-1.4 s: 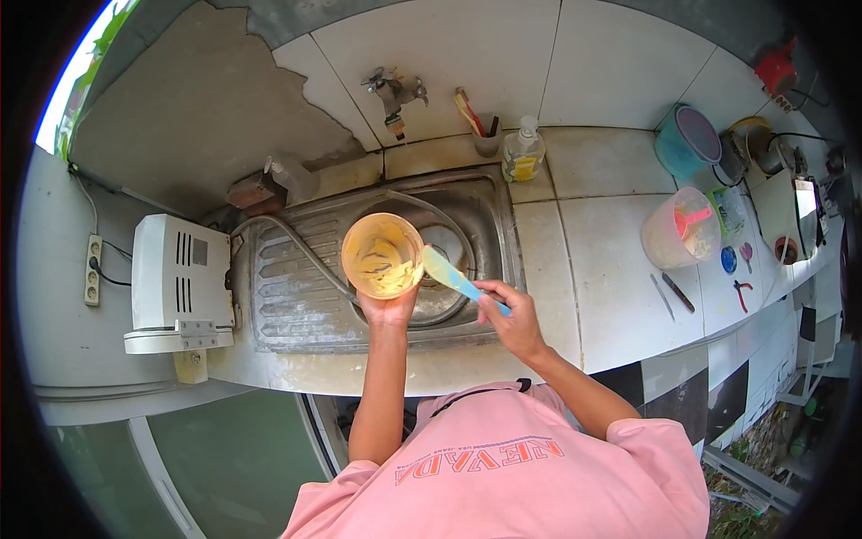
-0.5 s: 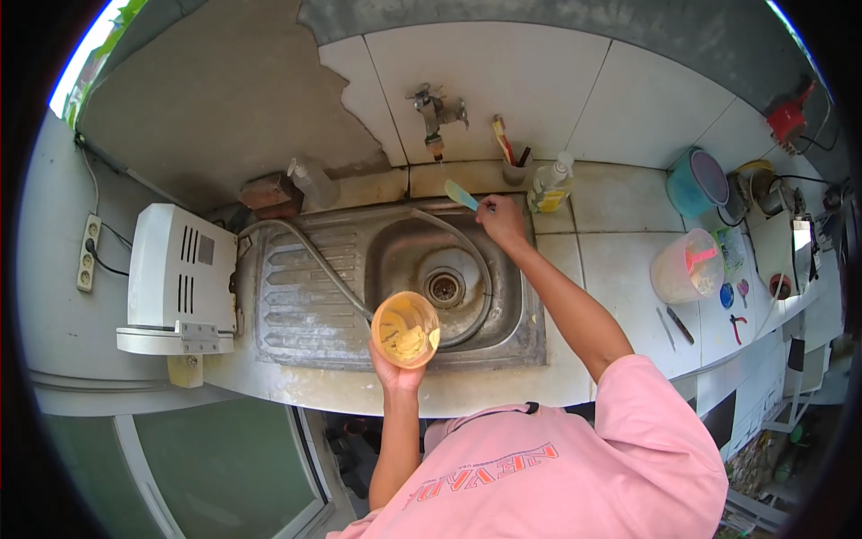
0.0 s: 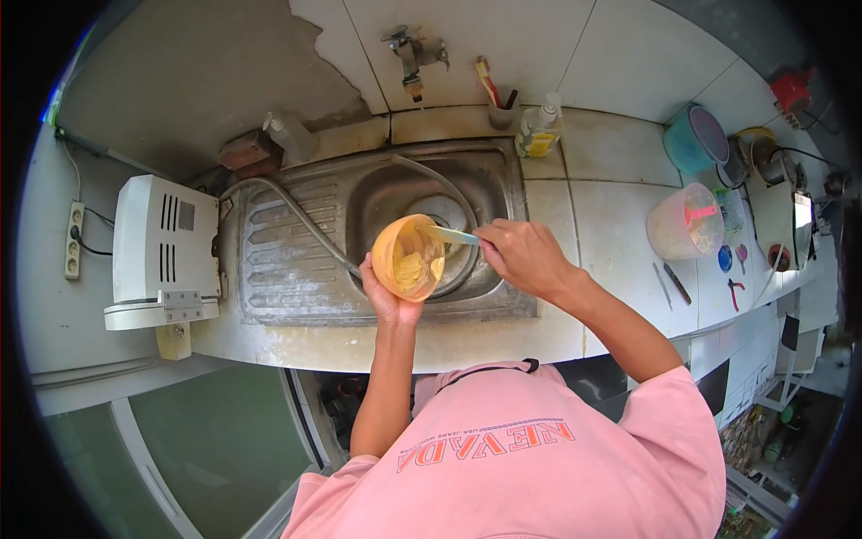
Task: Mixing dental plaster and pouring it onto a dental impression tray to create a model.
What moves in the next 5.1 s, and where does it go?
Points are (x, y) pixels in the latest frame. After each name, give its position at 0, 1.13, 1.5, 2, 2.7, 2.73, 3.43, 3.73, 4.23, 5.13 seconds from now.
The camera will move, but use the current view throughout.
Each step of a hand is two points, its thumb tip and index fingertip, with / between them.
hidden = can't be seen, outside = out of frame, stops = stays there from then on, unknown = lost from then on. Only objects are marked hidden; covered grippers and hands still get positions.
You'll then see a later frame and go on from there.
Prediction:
orange mixing bowl: (408, 257) (520, 258) (548, 274) (579, 288) (668, 320) (672, 325) (696, 336) (718, 320) (721, 301) (738, 304)
light blue spatula: (455, 236) (530, 286) (575, 285) (618, 297) (677, 348) (676, 351) (689, 363) (733, 331) (729, 316) (742, 320)
left hand: (370, 254)/(393, 233) (491, 246)/(520, 234) (530, 253)/(551, 249) (570, 260)/(589, 265) (667, 295)/(676, 303) (672, 300)/(680, 307) (703, 308)/(700, 310) (719, 293)/(722, 301) (718, 274)/(720, 278) (730, 284)/(733, 283)
right hand: (484, 250)/(484, 245) (550, 307)/(542, 305) (594, 313)/(594, 306) (620, 334)/(619, 331) (680, 365)/(682, 358) (678, 372)/(680, 363) (694, 376)/(685, 375) (736, 344)/(732, 346) (736, 318)/(731, 320) (738, 332)/(734, 342)

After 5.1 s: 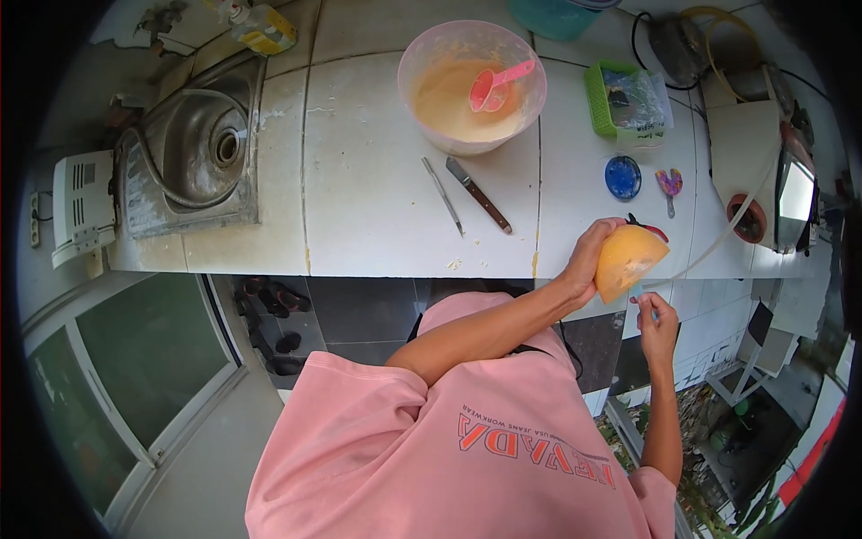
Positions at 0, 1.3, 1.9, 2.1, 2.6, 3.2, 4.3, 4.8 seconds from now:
orange mixing bowl: (628, 260) (538, 261) (414, 336) (418, 336) (424, 330) (459, 325) (454, 334) (464, 344)
light blue spatula: (637, 291) (557, 298) (453, 335) (458, 337) (466, 332) (494, 334) (496, 344) (511, 359)
small yellow plaster crumb: hidden (434, 212) (441, 201) (444, 204) (456, 212) hidden hidden hidden
left hand: (611, 220)/(626, 222) (507, 237)/(541, 224) (385, 328)/(400, 299) (387, 329)/(403, 299) (392, 321)/(407, 290) (418, 315)/(440, 286) (413, 325)/(432, 297) (422, 332)/(446, 307)
right hand: (625, 308)/(613, 322) (638, 259)/(640, 264) (431, 200)/(424, 195) (429, 209)/(425, 202) (428, 212)/(428, 213) (518, 312)/(524, 308) (501, 273)/(502, 265) (530, 273)/(532, 237)

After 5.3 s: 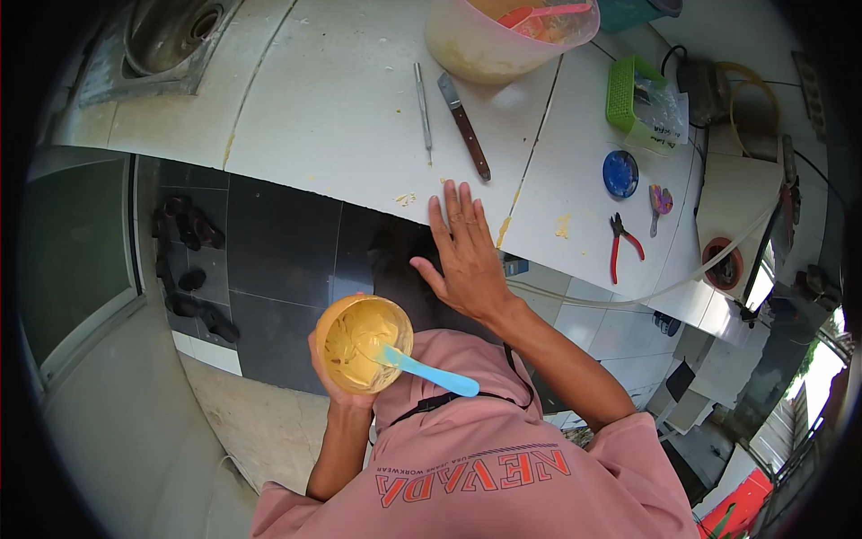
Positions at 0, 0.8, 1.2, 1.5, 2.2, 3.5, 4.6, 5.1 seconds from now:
orange mixing bowl: (364, 344) (346, 338) (361, 317) (460, 268) (525, 191) (558, 174) (573, 193) (584, 205)
light blue spatula: (423, 369) (412, 367) (423, 350) (507, 287) (509, 266) (582, 198) (604, 208) (605, 236)
left hand: (321, 325)/(352, 302) (296, 317)/(340, 286) (306, 290)/(352, 262) (398, 230)/(445, 217) (473, 122)/(529, 124) (524, 111)/(554, 128) (545, 136)/(577, 150) (561, 147)/(587, 164)
right hand: (421, 261)/(431, 211) (391, 237)/(403, 191) (454, 322)/(453, 315) (550, 328)/(539, 297) (548, 279)/(532, 280) (582, 221)/(571, 225) (613, 262)/(610, 270) (612, 282)/(610, 285)

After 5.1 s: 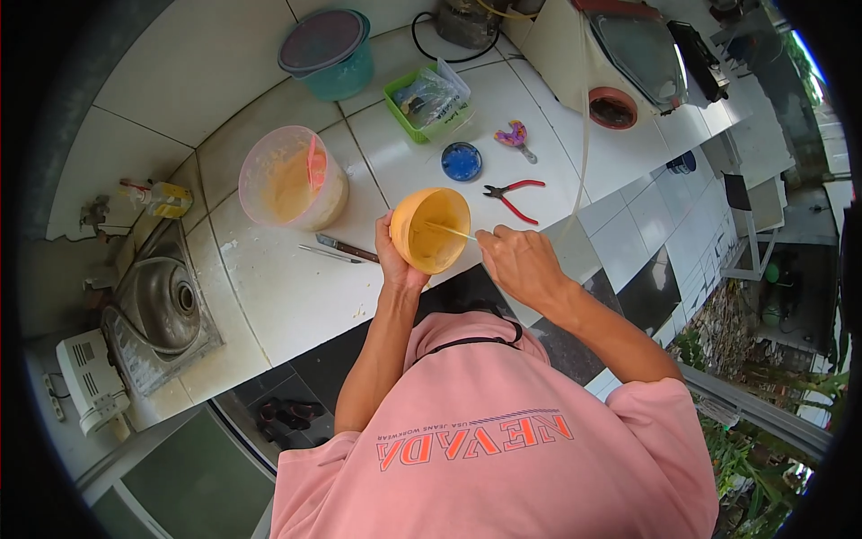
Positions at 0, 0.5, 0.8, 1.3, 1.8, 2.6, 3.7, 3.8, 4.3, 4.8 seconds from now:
orange mixing bowl: (430, 229) (428, 220) (431, 209) (448, 212) (431, 194) (438, 198) (384, 214) stops
light blue spatula: (455, 232) (465, 247) (477, 223) (474, 231) (488, 220) (482, 255) (595, 285) (597, 287) (595, 289) (561, 241)
red-handled cutting pliers: (509, 197) (509, 197) (509, 197) (509, 197) (509, 197) (509, 197) (520, 190) (528, 182) (542, 176) (542, 176)
dental impression tray with purple mold: (515, 137) (515, 137) (515, 137) (515, 137) (515, 137) (515, 137) (515, 137) (515, 137) (510, 142) (498, 204)
left hand: (391, 212)/(417, 200) (393, 210)/(418, 194) (398, 211)/(425, 190) (414, 195)/(443, 181) (394, 191)/(418, 169) (389, 190)/(419, 169) (504, 204)/(509, 178) (515, 198)/(518, 174) (509, 151)/(507, 115) (478, 246)/(486, 208)
right hand: (488, 250)/(494, 250) (490, 261)/(485, 269) (503, 240)/(493, 228) (513, 243)/(497, 226) (514, 248)/(503, 223) (520, 261)/(502, 253) (608, 302)/(596, 288) (609, 307)/(597, 293) (607, 306)/(595, 293) (576, 258)/(565, 249)

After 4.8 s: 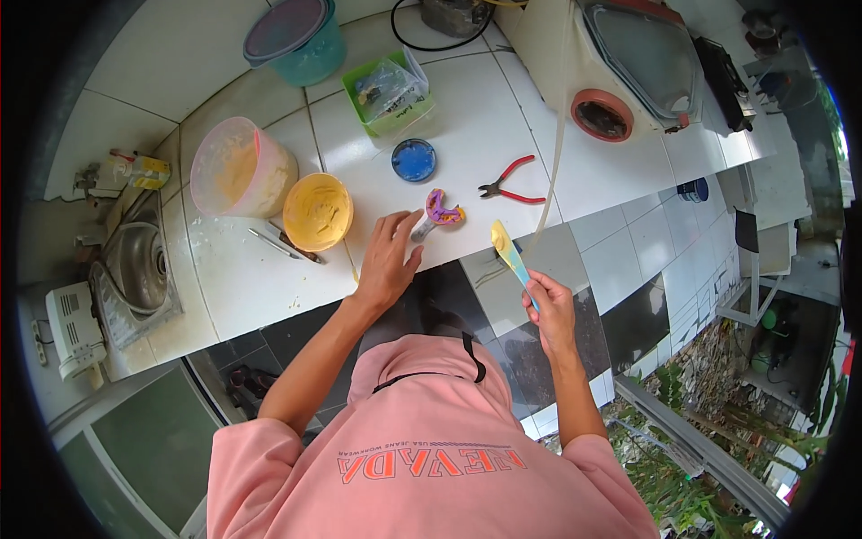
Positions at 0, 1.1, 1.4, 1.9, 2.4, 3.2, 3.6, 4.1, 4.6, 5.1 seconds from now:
orange mixing bowl: (318, 212) (318, 212) (318, 212) (318, 212) (332, 211) (278, 214) (282, 231) (286, 283) (282, 279) (313, 228)
light blue spatula: (515, 261) (459, 224) (461, 226) (327, 228) (322, 244) (331, 288) (332, 299) (451, 227) (442, 223) (337, 261)
left hand: (417, 254)/(427, 215) (363, 339)/(364, 326) (359, 342)/(360, 329) (310, 259)/(355, 252) (311, 220)/(342, 200) (250, 201)/(284, 171) (252, 211)/(288, 182) (255, 274)/(276, 256) (260, 279)/(279, 256) (308, 226)/(341, 212)
right hand: (527, 283)/(519, 271) (487, 252)/(480, 230) (490, 252)/(482, 230) (381, 227)/(373, 218) (367, 244)/(366, 238) (424, 311)/(407, 280) (400, 305)/(385, 290) (476, 250)/(477, 228) (471, 250)/(473, 224) (419, 253)/(428, 265)

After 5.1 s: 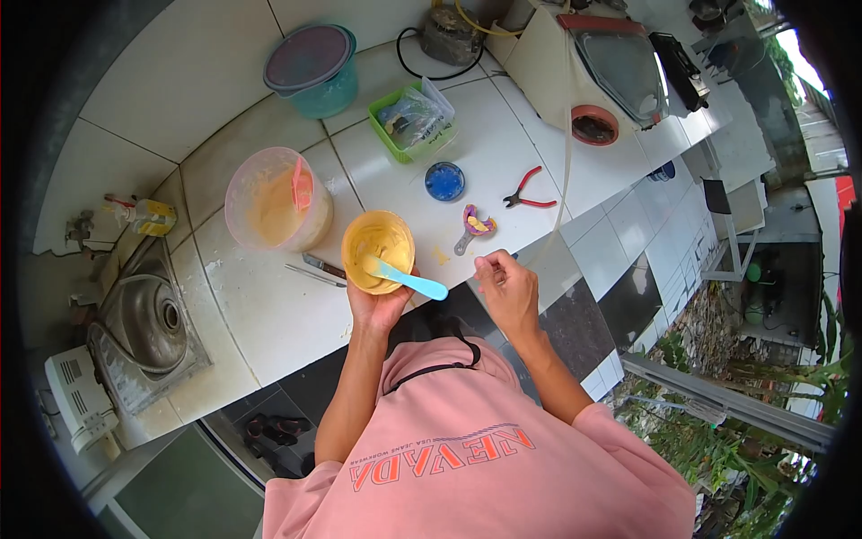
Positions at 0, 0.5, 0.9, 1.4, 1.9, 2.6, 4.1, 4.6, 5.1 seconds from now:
orange mixing bowl: (377, 251) (366, 230) stops
light blue spatula: (405, 279) (391, 247) stops
dental impression tray with purple mold: (475, 224) (470, 226) (471, 259) stops
left hand: (357, 253)/(386, 236) (354, 238)/(384, 225) (419, 279)/(427, 278) (424, 294)/(428, 258) (422, 300)/(433, 258) unknown
right hand: (478, 260)/(483, 271) (468, 254)/(483, 282) (483, 275)/(476, 284) stops

